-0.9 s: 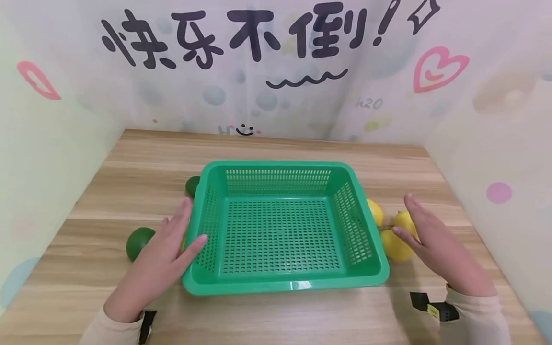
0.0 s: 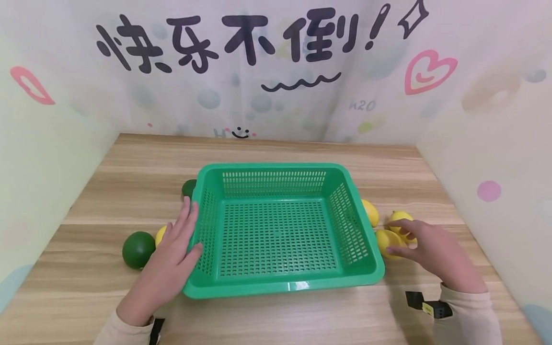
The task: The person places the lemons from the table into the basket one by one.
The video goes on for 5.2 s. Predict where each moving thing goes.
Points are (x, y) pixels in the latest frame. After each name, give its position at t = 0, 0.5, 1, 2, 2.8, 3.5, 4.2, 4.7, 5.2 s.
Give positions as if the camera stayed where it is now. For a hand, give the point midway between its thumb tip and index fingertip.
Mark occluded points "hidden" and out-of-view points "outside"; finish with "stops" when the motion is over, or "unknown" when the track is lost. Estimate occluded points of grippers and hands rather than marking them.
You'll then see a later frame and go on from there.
yellow lemon: (391, 243) (391, 243) (391, 242) (391, 240) (396, 233) (401, 227) (400, 225) (402, 223) (400, 216)
right hand: (384, 239) (382, 244) (381, 241) (383, 237) (389, 229) (396, 223) (397, 221) (397, 219) (395, 213)

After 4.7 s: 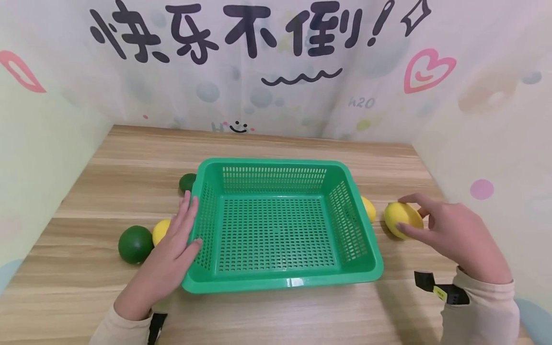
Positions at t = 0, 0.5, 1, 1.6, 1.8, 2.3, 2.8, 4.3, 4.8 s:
yellow lemon: (402, 219) (400, 213) (398, 211) (392, 208) (391, 206) (387, 203) (384, 202) (373, 193) (367, 190)
right hand: (396, 216) (395, 210) (392, 209) (386, 207) (384, 205) (381, 201) (377, 199) (367, 192) (361, 188)

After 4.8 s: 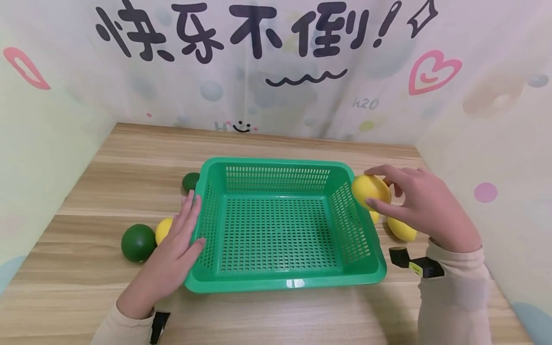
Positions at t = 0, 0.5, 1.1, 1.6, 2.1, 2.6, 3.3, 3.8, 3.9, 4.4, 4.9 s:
yellow lemon: (371, 192) (365, 193) (355, 192) (345, 194) (341, 192) (340, 190) (332, 188) (324, 189) (324, 189) (318, 196) (314, 200)
right hand: (365, 190) (359, 192) (348, 192) (340, 193) (336, 192) (334, 189) (326, 188) (320, 188) (319, 189) (313, 195) (306, 199)

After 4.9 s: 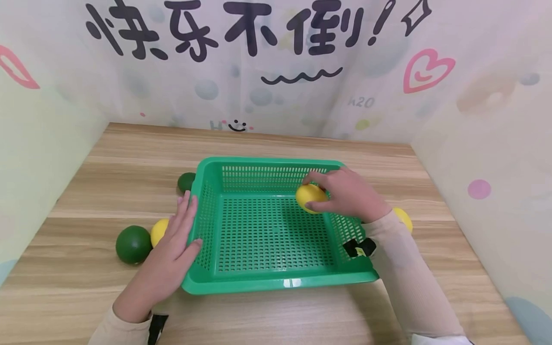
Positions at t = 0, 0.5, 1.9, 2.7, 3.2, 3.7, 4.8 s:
right hand: (304, 197) (300, 199) (304, 203) (300, 201) (298, 199) (301, 190) (323, 184)

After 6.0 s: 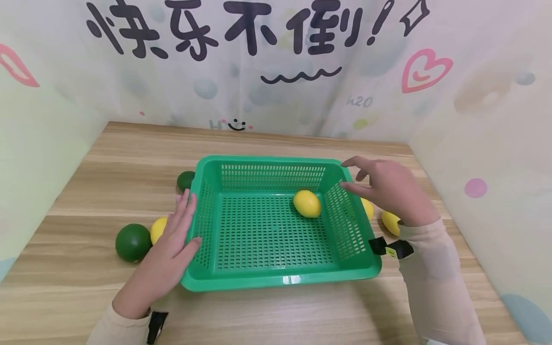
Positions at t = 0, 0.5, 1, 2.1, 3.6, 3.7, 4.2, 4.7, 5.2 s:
right hand: (342, 178) (347, 178) (355, 181) (371, 199) (394, 211) (393, 212) (390, 215) stops

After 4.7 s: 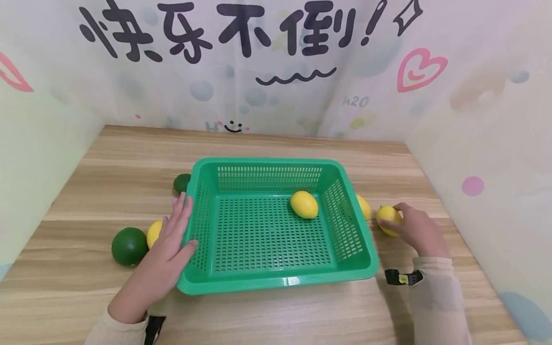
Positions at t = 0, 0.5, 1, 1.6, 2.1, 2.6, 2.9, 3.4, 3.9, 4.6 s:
yellow lemon: (390, 221) (391, 221) (396, 216) (399, 213) (401, 210) (398, 207) (399, 205) (400, 203) (402, 200) (405, 195)
right hand: (385, 215) (385, 216) (391, 211) (395, 207) (397, 205) (394, 201) (394, 199) (395, 197) (398, 194) (402, 189)

